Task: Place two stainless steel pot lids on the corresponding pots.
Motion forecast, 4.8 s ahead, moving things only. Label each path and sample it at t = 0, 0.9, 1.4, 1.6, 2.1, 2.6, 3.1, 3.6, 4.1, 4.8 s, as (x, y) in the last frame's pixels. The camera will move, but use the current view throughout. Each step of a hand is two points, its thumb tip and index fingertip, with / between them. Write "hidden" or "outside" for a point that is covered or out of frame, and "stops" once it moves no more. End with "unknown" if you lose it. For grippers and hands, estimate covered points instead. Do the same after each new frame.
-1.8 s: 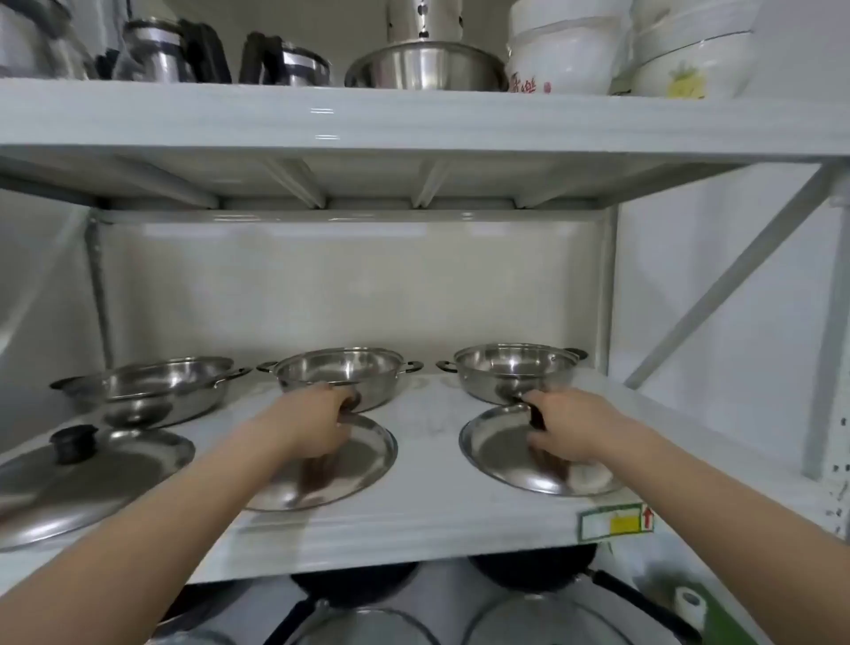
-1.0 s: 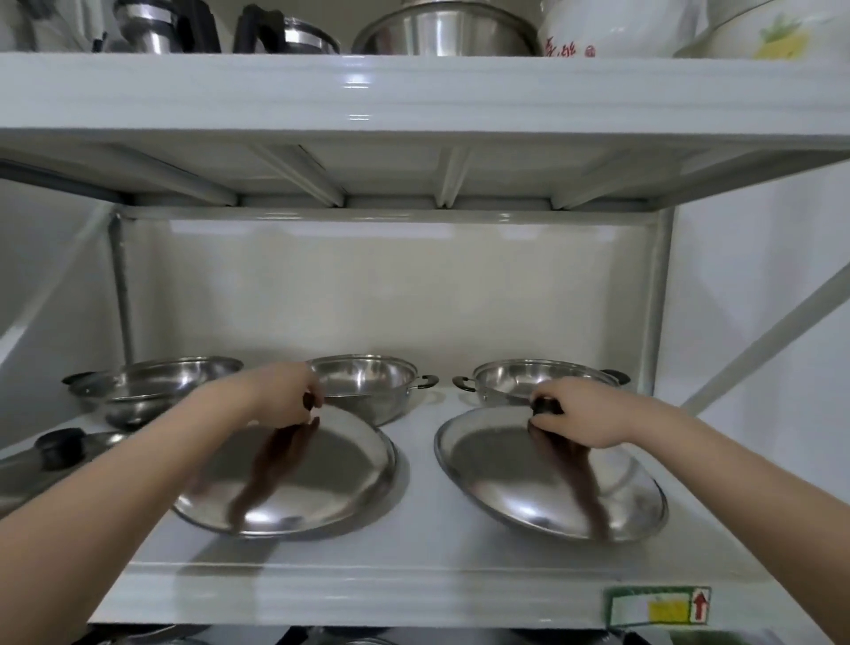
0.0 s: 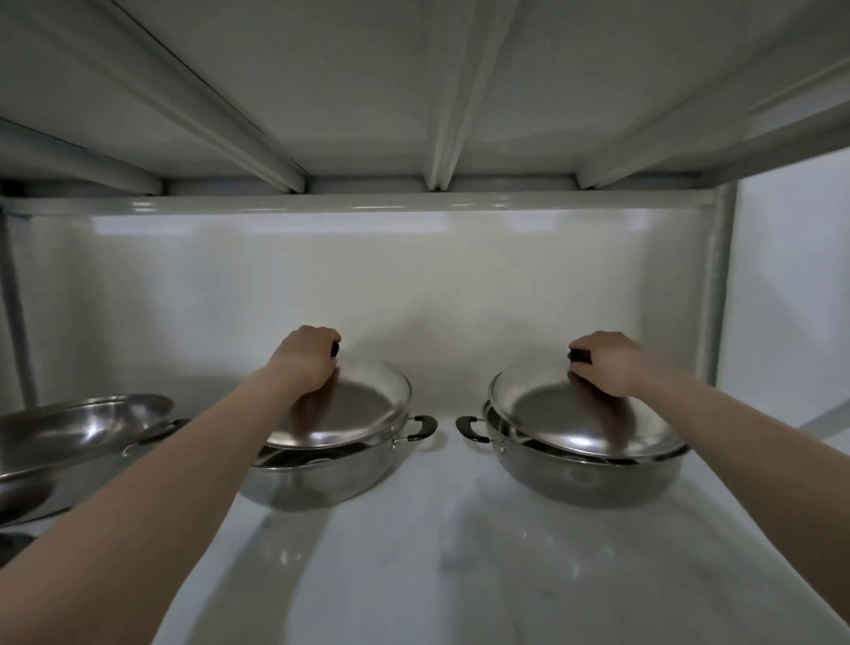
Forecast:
stainless steel lid with black knob: (329, 404) (321, 421) (320, 424) (320, 425) (322, 424) (320, 424) stops
stainless steel lid with black knob: (587, 412) (585, 422) (584, 422) (584, 423) (583, 423) (583, 423) (582, 421) (569, 405) stops
left hand: (321, 355)/(329, 352) (314, 372)/(313, 369) (313, 376)/(308, 384) (317, 375)/(311, 381) (317, 373)/(310, 382) (317, 376)/(310, 385) (312, 377)/(307, 389) (321, 367)/(315, 338) (86, 500)/(113, 460) outside
right hand: (574, 361)/(577, 354) (565, 375)/(563, 366) (566, 375)/(565, 370) (565, 376)/(562, 369) (565, 374)/(563, 364) (566, 376)/(566, 371) (566, 376)/(568, 372) (537, 375)/(541, 341) (336, 478)/(328, 434) (52, 499)/(92, 458)

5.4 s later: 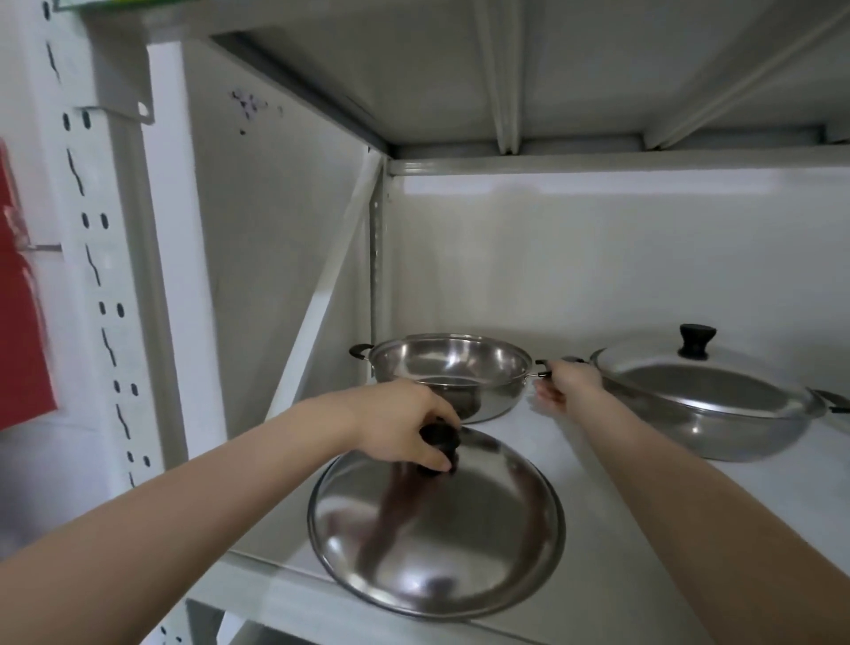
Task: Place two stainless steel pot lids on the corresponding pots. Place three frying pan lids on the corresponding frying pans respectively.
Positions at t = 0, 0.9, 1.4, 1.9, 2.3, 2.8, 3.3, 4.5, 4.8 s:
stainless steel lid with black knob: (437, 516) (438, 335) (447, 342) (452, 360) stops
left hand: (452, 468)/(463, 428) (447, 272)/(457, 251) (460, 295)/(461, 285) (456, 320)/(460, 308) (458, 322)/(461, 312) (456, 326)/(459, 313) (454, 296)/(453, 276) outside outside
right hand: (549, 374)/(544, 373) (546, 375)/(537, 368) (545, 374)/(547, 373) (547, 376)/(543, 372) (546, 374)/(540, 372) (544, 373)/(539, 372) (556, 360)/(564, 383) outside outside

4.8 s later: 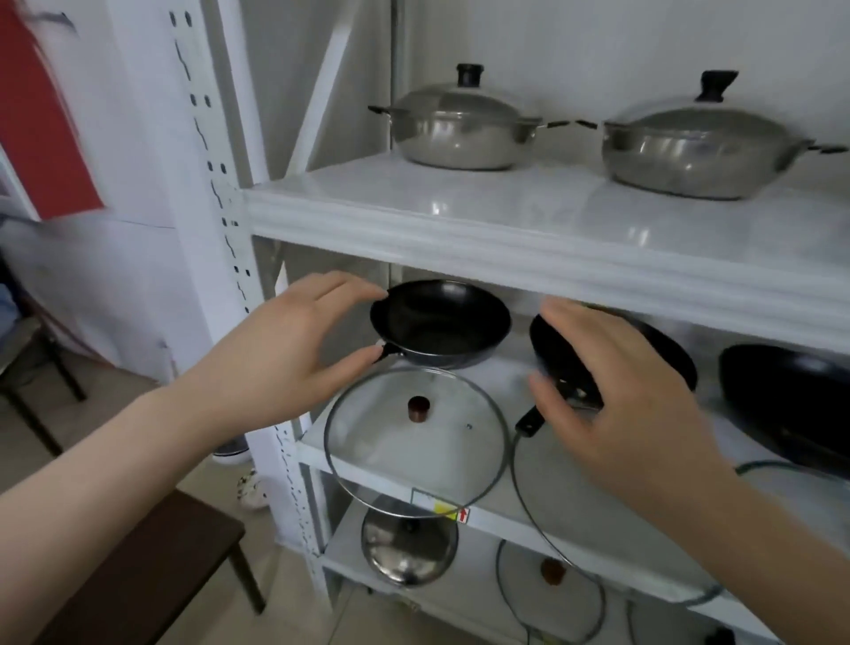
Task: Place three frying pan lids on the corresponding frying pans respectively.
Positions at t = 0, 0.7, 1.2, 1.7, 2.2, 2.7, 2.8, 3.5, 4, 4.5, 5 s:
glass lid with brown wooden knob: (417, 439) (417, 439) (408, 454) (403, 468) (402, 376) (440, 327) stops
left hand: (389, 349)/(396, 292) (370, 391)/(375, 354) (361, 369)/(363, 347) (356, 362)/(363, 347) (360, 380)/(361, 379) (358, 371)/(368, 352) (359, 371)/(367, 356) (364, 367)/(370, 338) (357, 371)/(366, 341) (352, 374)/(361, 350) (400, 362)/(398, 334)
right hand: (531, 375)/(534, 313) (416, 424)/(424, 389) (401, 402)/(417, 397) (408, 430)/(428, 431) (434, 339)/(446, 354) (441, 293)/(452, 300) (439, 291)/(449, 296) (432, 293)/(442, 299) (430, 293)/(440, 300) (431, 299)/(448, 292) (479, 355)/(482, 325)

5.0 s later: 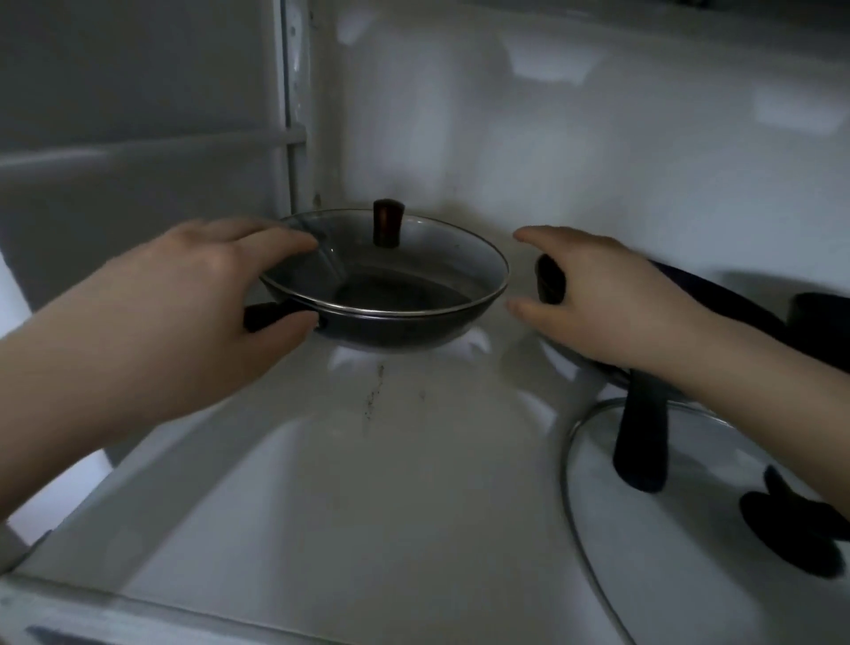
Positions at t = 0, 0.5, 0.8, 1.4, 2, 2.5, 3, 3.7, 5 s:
glass lid with black handle: (724, 532) (724, 532) (724, 532) (687, 587) outside (747, 271) (665, 297) (657, 308) (669, 300)
left hand: (314, 314)/(309, 247) (597, 356)/(523, 278) (826, 390)/(697, 313) (667, 419)/(628, 379) (671, 417)/(634, 386) (690, 413)/(662, 366) (676, 413)/(655, 360) (662, 410)/(647, 363) outside
right hand: (506, 297)/(503, 232) (753, 379)/(752, 272) outside (843, 533)/(847, 532) outside outside (707, 262)/(740, 255) (688, 269)/(711, 267) outside

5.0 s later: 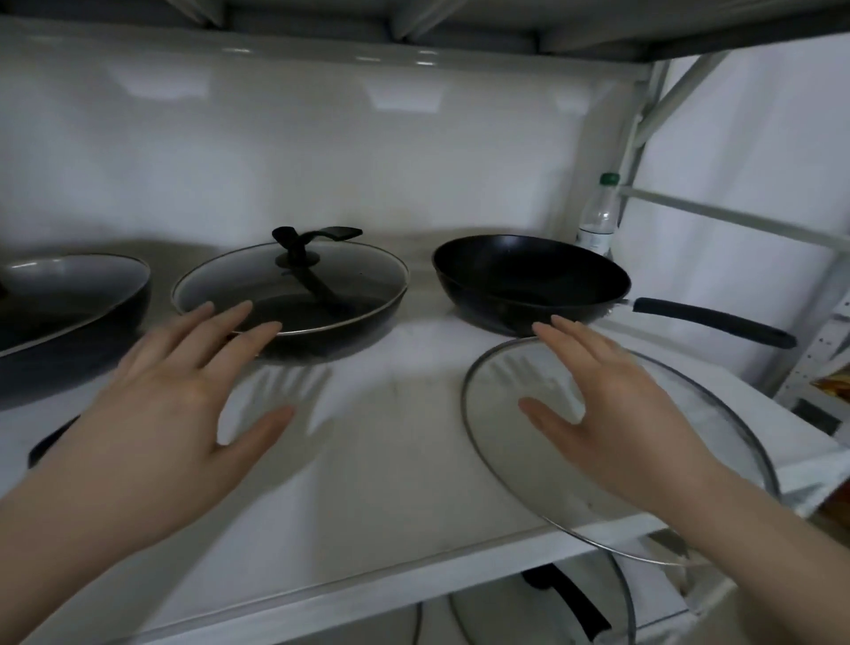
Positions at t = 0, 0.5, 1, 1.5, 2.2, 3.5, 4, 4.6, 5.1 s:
glass lid with brown wooden knob: (614, 446) (614, 446) (519, 438) (506, 460) (508, 307) (501, 271) (501, 279) (508, 278) (512, 278)
left hand: (291, 399)/(267, 338) (600, 454)/(511, 357) (658, 383)/(606, 359) (632, 382)/(599, 380) (682, 275)/(633, 256) (552, 228)/(531, 220) (546, 236)/(525, 231) stops
right hand: (520, 400)/(531, 317) (742, 399)/(733, 320) (714, 331)/(720, 318) (695, 317)/(717, 327) (700, 320)/(714, 333) stops

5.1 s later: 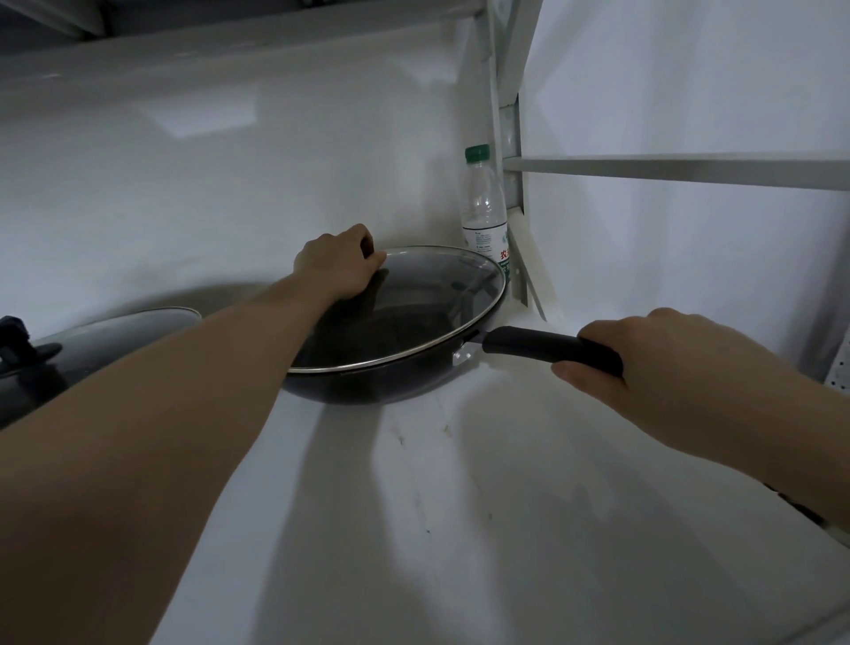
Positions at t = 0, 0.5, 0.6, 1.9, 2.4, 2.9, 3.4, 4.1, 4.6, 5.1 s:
glass lid with brown wooden knob: (390, 309) (385, 307) (384, 307) (383, 305) (368, 309) stops
left hand: (381, 251)/(363, 248) (380, 248)/(361, 246) (380, 247)/(361, 246) (373, 263)/(348, 231) (250, 514)/(192, 289) unknown
right hand: (554, 357)/(592, 375) (555, 355)/(595, 376) (554, 355)/(597, 377) (560, 356)/(583, 331) outside/(490, 319) outside/(581, 630) outside outside outside outside/(596, 602)

